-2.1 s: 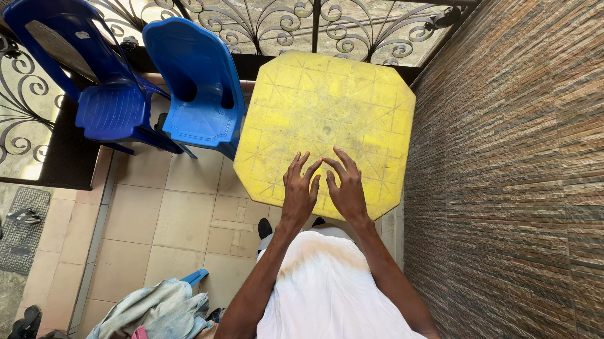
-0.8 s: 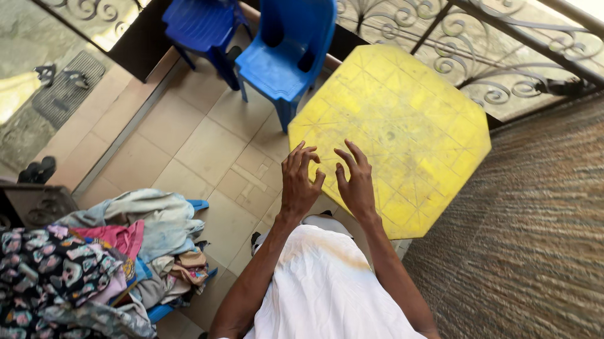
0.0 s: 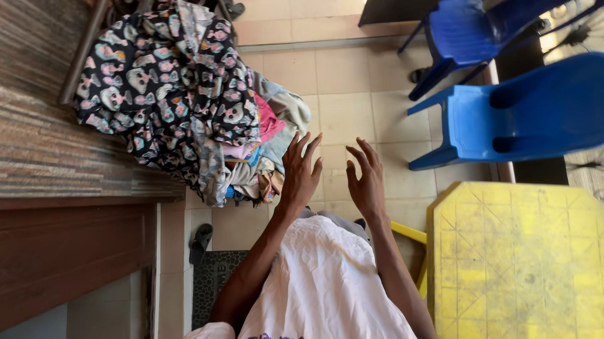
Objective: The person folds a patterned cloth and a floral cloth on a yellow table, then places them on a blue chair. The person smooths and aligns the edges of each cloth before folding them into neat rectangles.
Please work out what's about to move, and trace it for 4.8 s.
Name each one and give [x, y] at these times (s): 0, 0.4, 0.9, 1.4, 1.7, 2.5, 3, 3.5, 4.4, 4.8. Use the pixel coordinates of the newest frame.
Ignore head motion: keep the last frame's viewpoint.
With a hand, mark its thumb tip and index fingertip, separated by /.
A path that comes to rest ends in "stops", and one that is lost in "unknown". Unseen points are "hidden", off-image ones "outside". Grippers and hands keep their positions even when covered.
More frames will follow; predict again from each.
black cloth with cartoon face pattern: [165, 89] [165, 89] [228, 105] [218, 101] [212, 99] [230, 110] [257, 148] [269, 159] [254, 115] [281, 123]
left hand: [320, 161]/[319, 134] [272, 158]/[262, 142] [261, 167]/[250, 155] [253, 157]/[241, 148] [267, 136]/[231, 125] [272, 141]/[242, 128] [292, 193]/[282, 177] [255, 154]/[225, 131] [311, 163]/[311, 141] [313, 118]/[312, 104]
right hand: [349, 162]/[347, 147] [297, 148]/[290, 137] [263, 121]/[258, 118] [261, 102]/[265, 96] [289, 76]/[288, 78] [287, 55]/[279, 64] [257, 110]/[255, 109] [284, 114]/[286, 122] [383, 131]/[381, 116] [378, 178]/[384, 170]

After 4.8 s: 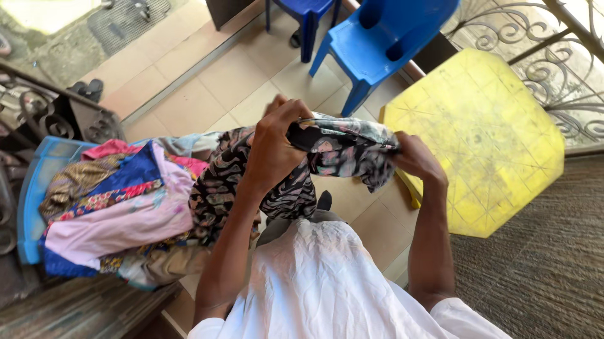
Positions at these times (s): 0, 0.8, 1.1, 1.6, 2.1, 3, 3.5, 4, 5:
black cloth with cartoon face pattern: [302, 165] [377, 161] [388, 154] [418, 162] [430, 193] [484, 218] [573, 169] [543, 159] [503, 145]
left hand: [311, 133]/[305, 118] [349, 130]/[357, 97] [391, 96]/[398, 91] [403, 120]/[444, 77] [414, 87]/[420, 85] [502, 126]/[530, 120] outside unknown
right hand: [383, 153]/[383, 141] [459, 186]/[465, 170] [470, 193]/[475, 181] [521, 203]/[528, 193] [550, 291]/[561, 282] outside outside unknown

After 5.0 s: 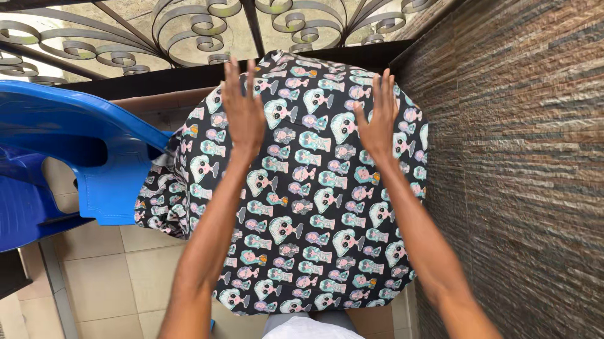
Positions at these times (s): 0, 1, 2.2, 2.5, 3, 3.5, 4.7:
black cloth with cartoon face pattern: [307, 179] [297, 197] [300, 196] [300, 196] [300, 196] [310, 196] [301, 200]
left hand: [253, 97]/[248, 63] [201, 291]/[191, 293] [255, 258]/[245, 242] [246, 213]/[237, 196] [248, 122]/[240, 101] [215, 95]/[211, 91] [289, 255]/[284, 237]
right hand: [355, 104]/[375, 76] [396, 286]/[405, 289] [361, 252]/[369, 233] [369, 211]/[375, 192] [377, 124]/[392, 106] [399, 77]/[400, 78] [331, 245]/[335, 226]

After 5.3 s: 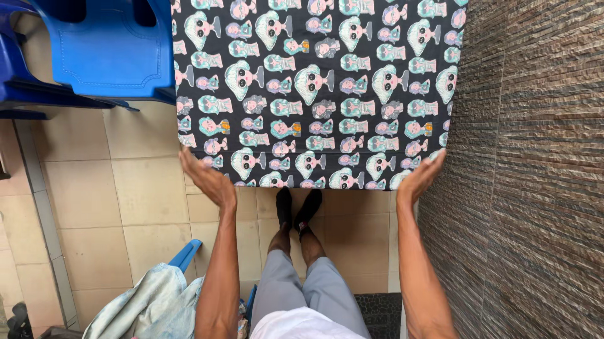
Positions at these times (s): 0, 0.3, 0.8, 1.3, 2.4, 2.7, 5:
black cloth with cartoon face pattern: [313, 89] [314, 92] [318, 111] [310, 122] [313, 83] [308, 90] [308, 35]
left hand: [202, 162]/[189, 149] [235, 190]/[219, 173] [225, 196]/[219, 188] [203, 202]/[189, 181] [280, 27]/outside [250, 16]/outside unknown
right hand: [426, 163]/[436, 154] [376, 181]/[385, 167] [399, 189]/[392, 184] [454, 203]/[459, 197] [371, 41]/[385, 12] [374, 53]/[382, 28] outside

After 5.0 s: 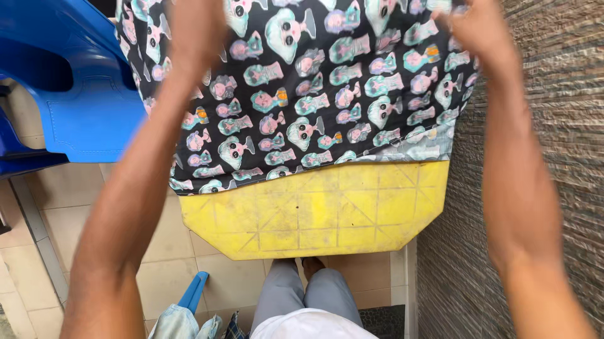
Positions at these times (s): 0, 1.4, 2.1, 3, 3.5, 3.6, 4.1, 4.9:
black cloth with cartoon face pattern: [302, 85] [302, 78] [304, 130] [306, 130] [307, 121] stops
right hand: [430, 21]/[426, 13] [390, 147]/[393, 147] [372, 245]/[378, 241] [421, 161]/[423, 150] [567, 4]/outside unknown

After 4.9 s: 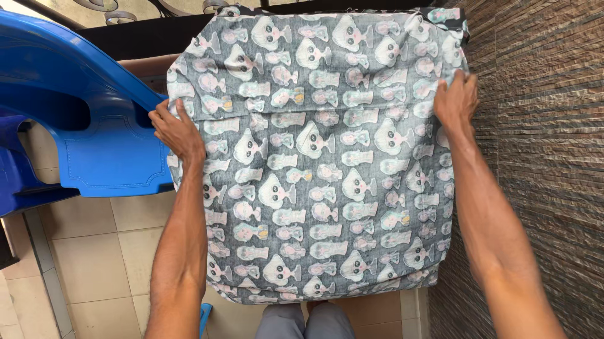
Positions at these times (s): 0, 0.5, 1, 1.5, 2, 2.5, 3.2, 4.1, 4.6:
black cloth with cartoon face pattern: [316, 155] [312, 156] [310, 160] [310, 160] [313, 156] [317, 185] [316, 182] [314, 120] [310, 131]
left hand: [179, 102]/[167, 104] [161, 89]/[154, 80] [312, 165]/[309, 142] [226, 232]/[211, 214] [211, 280]/[225, 268] [203, 294]/[205, 289] [94, 314]/[107, 305] [126, 70]/[99, 56] [257, 228]/[254, 234]
right hand: [441, 82]/[458, 70] [431, 89]/[434, 81] [344, 169]/[349, 146] [401, 235]/[409, 213] [425, 273]/[411, 265] [439, 288]/[429, 275] [582, 290]/[565, 288] [479, 81]/[510, 47] [420, 226]/[435, 224]

